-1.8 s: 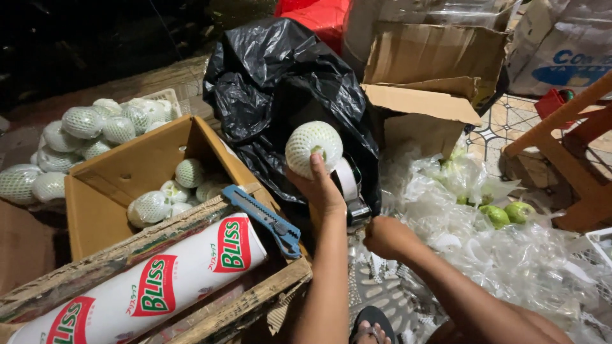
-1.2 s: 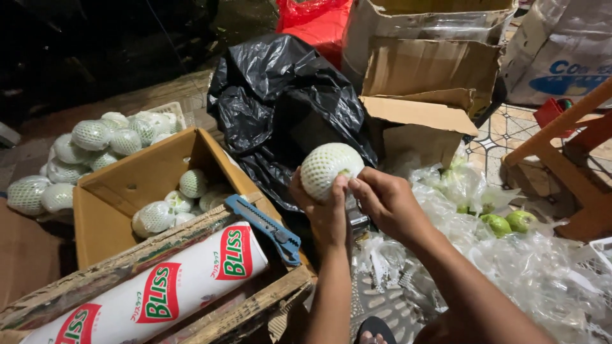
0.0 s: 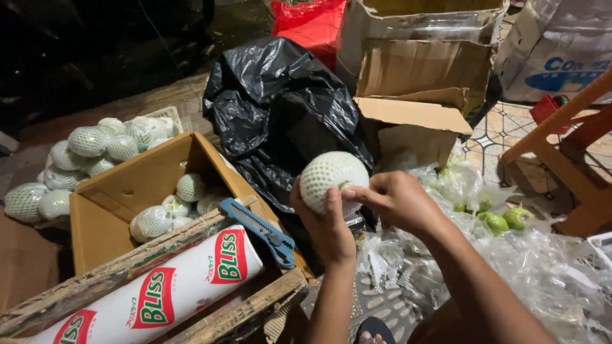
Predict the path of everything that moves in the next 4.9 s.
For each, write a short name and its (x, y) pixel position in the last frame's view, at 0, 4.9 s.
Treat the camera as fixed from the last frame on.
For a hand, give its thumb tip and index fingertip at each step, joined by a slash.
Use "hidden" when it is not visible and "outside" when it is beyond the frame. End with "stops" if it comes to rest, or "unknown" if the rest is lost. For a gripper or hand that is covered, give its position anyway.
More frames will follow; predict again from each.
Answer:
left hand: (335, 184)/(301, 174) outside
right hand: (346, 194)/(374, 214) outside

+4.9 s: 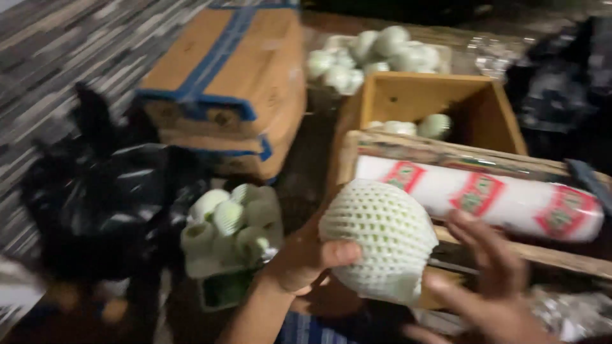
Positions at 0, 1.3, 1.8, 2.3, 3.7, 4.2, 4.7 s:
guava in white foam net: (379, 240) outside outside outside outside outside (530, 314)
Bliss cling film roll: (478, 198) (478, 198) (478, 198) (478, 198) (462, 215) (457, 210) (450, 215)
left hand: (354, 251)/(363, 190) (602, 132)/(581, 119) (416, 122)/(418, 121) (401, 159)/(396, 150) (483, 193)/(474, 190) (498, 195)/(489, 199) (526, 223)/(525, 218)
right hand: (400, 326)/(425, 282) outside outside outside outside outside (532, 341)/(510, 265)

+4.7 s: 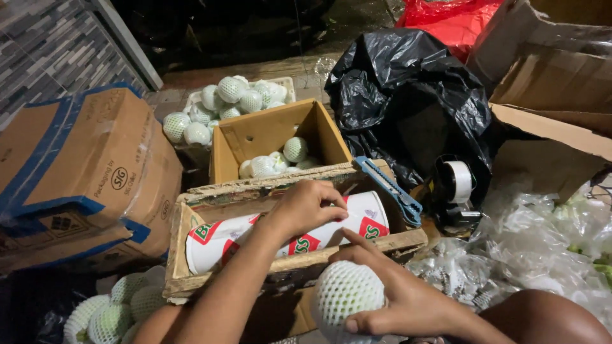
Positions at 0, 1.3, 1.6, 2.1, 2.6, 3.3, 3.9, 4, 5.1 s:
guava in white foam net: (348, 300) (381, 230) (382, 223) (390, 217) (395, 218) (420, 215) (404, 210) (399, 210) (327, 252)
Bliss cling film roll: (287, 233) (283, 230) (295, 229) (284, 228) (280, 220) (282, 219) (288, 228) (284, 229) (285, 221)
left hand: (347, 215)/(346, 210) (267, 183)/(269, 184) (247, 249)/(245, 238) (232, 204)/(231, 208) (228, 176)/(224, 177) (247, 145)/(242, 170) (292, 180)/(295, 184) (289, 175)/(288, 181) (310, 141)/(322, 138)
right hand: (349, 326)/(331, 261) (390, 237)/(355, 195) (391, 225)/(360, 189) (400, 214)/(380, 194) (422, 214)/(387, 183) (464, 210)/(376, 169) (443, 194)/(356, 162) (440, 195)/(350, 162) (330, 230)/(320, 236)

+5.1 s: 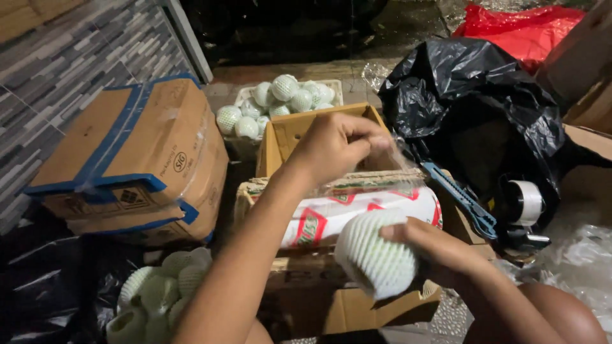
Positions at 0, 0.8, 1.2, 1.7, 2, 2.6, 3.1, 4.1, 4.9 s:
guava in white foam net: (378, 253) (355, 199) (352, 202) (350, 213) (346, 211) (340, 179) (346, 174) (350, 181) (344, 186)
left hand: (381, 142)/(392, 140) (386, 221)/(381, 225) (378, 225)/(376, 228) (340, 280)/(322, 271) (345, 214)/(332, 214) (339, 194)/(320, 167) (351, 198)/(323, 159) (334, 246)/(321, 250) (344, 181)/(328, 173)
right hand: (385, 232)/(370, 237) (389, 198)/(370, 203) (428, 186)/(371, 202) (367, 206)/(352, 195) (359, 218)/(354, 196) (357, 254)/(365, 228) (386, 202)/(364, 200) (363, 193)/(341, 168) (364, 237)/(367, 207)

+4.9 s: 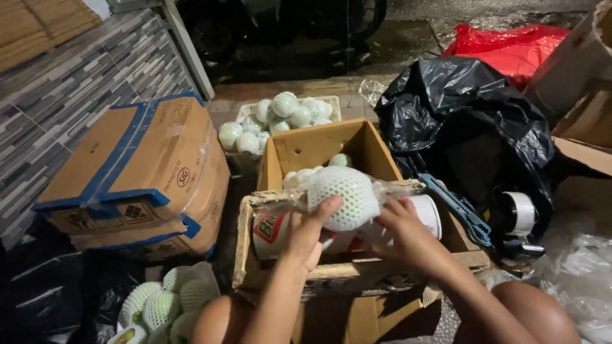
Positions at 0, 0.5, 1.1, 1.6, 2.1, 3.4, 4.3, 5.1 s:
guava in white foam net: (342, 198) (351, 189) (344, 198) (336, 186) (337, 167) (321, 158) (369, 71) (434, 202)
blue utility knife: (456, 207) (456, 207) (456, 207) (449, 200) (433, 202) (461, 185) (453, 197) (455, 203)
left hand: (342, 193)/(327, 186) (354, 218)/(326, 174) (340, 217)/(329, 205) (332, 183)/(315, 179) (328, 144)/(320, 156) (319, 131)/(314, 152) (353, 59)/(351, 51) (423, 246)/(376, 170)
right hand: (363, 248)/(365, 218) (374, 240)/(368, 240) (355, 215)/(341, 200) (453, 217)/(471, 221) (452, 228)/(453, 232) (478, 194)/(482, 189) (468, 203)/(467, 221) (444, 211)/(433, 191)

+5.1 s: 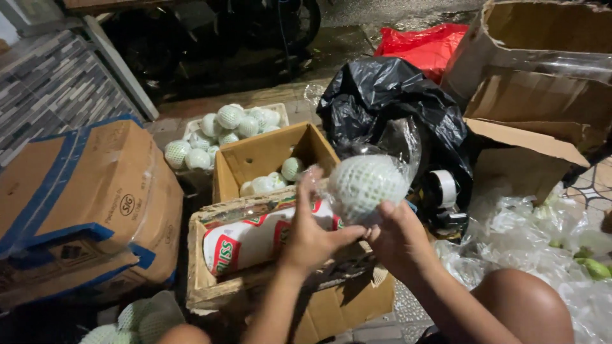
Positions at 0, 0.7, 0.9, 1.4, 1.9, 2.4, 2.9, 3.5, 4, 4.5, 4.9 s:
guava in white foam net: (367, 189) (326, 208) (354, 236) (379, 255) (376, 271) (385, 262) (384, 267) (400, 284) (355, 259) (366, 271) (400, 310)
left hand: (362, 231)/(314, 167) (355, 237)/(321, 191) (353, 274)/(349, 213) (350, 263)/(359, 207) (353, 241)/(359, 230) (345, 256)/(345, 182) (324, 204)/(326, 198) (356, 249)/(359, 244) (328, 220)/(329, 223) (340, 239)/(340, 233) (379, 280)/(376, 269)
right hand: (375, 196)/(366, 179) (355, 260)/(361, 208) (434, 189)/(407, 171) (415, 229)/(350, 225) (406, 251)/(352, 237) (415, 249)/(359, 228) (412, 260)/(359, 236) (422, 259)/(369, 251) (377, 281)/(386, 221) (381, 285)/(365, 234) (390, 214)/(339, 232)

